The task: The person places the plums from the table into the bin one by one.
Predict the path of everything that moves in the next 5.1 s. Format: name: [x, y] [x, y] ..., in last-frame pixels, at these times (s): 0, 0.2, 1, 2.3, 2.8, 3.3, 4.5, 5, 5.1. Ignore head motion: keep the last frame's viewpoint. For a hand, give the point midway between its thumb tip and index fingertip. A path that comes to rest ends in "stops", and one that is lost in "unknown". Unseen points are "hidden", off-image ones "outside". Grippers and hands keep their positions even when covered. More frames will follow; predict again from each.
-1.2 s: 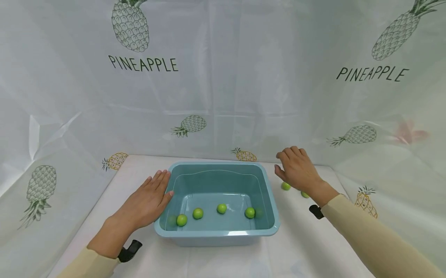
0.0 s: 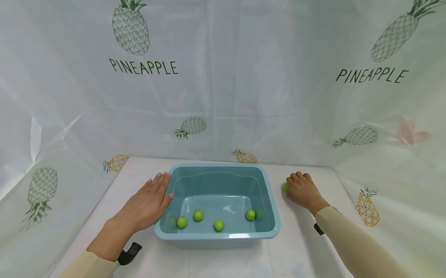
green plum: [286, 188] [285, 188] [294, 176] [244, 175] [233, 188] [232, 191] [230, 211] stops
right hand: [294, 190] [294, 191] [301, 179] [249, 178] [237, 191] [236, 192] [305, 175] [315, 191] [315, 195]

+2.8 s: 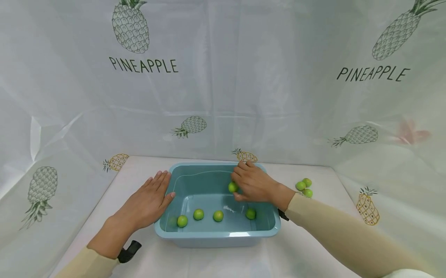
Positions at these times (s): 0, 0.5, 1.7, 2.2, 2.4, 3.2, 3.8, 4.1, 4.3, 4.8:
green plum: [233, 187] [232, 190] [230, 210] stops
green plum: [307, 193] [307, 193] [307, 193] [307, 193] [307, 193] [310, 193] [317, 184] [309, 182] [304, 177] [291, 172]
right hand: [237, 190] [237, 191] [305, 174] [316, 191] [315, 194] [319, 199] [324, 189] [317, 185] [312, 181] [299, 173]

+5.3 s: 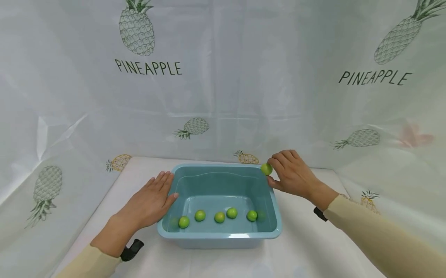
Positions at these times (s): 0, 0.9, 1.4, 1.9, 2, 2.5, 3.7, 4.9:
green plum: [266, 169] [232, 186] [228, 197] stops
green plum: [302, 189] [302, 189] [302, 189] [302, 189] [302, 189] [302, 189] [300, 189] [283, 164]
right hand: [272, 172] [235, 189] [234, 186] [240, 180] [246, 175] [298, 167] [310, 189] [290, 167]

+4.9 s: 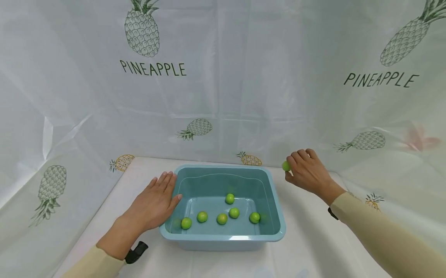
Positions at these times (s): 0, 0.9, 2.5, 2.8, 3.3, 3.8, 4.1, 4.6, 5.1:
green plum: [286, 166] [239, 183] [211, 210] stops
right hand: [294, 169] [244, 186] [246, 184] [270, 167] [310, 171] [322, 184] [319, 187] [317, 190] [325, 183]

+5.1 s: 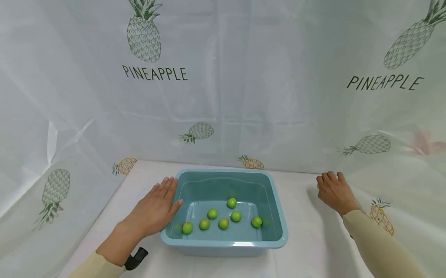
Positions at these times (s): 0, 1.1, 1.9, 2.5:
green plum: hidden [313, 178] [273, 178] hidden
right hand: [328, 187] [323, 181] [279, 179] unknown

